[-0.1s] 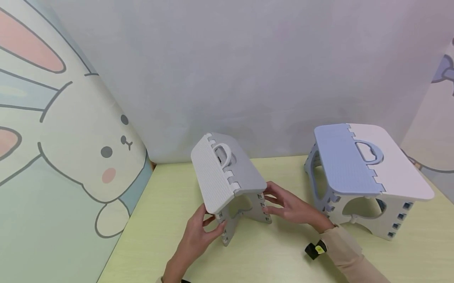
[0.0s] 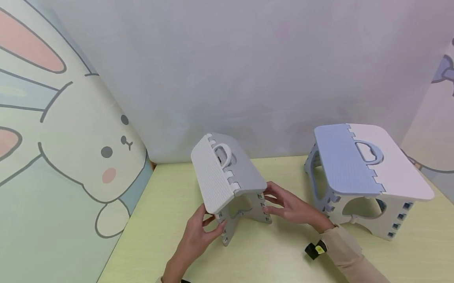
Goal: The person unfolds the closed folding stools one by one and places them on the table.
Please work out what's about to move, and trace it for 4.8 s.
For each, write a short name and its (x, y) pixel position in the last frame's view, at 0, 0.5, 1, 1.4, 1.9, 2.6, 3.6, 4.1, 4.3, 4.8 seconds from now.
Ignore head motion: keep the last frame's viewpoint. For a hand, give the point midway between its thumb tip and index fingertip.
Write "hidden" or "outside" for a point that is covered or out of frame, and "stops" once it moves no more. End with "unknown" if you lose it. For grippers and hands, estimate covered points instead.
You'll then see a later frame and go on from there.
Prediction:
left hand: (221, 215) (220, 214) (220, 215) (219, 218) (215, 222) (205, 214) (191, 205) (196, 203) (199, 203) (208, 202)
right hand: (260, 200) (261, 201) (261, 201) (263, 203) (267, 198) (271, 189) (270, 179) (267, 179) (265, 180) (261, 182)

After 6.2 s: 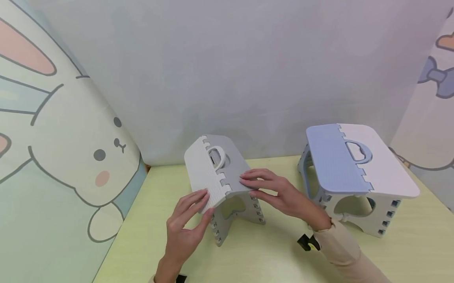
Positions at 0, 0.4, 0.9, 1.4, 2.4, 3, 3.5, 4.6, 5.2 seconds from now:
right hand: (248, 192) (248, 192) (248, 191) (248, 192) (249, 191) (248, 191) (248, 190) (253, 190) (259, 190)

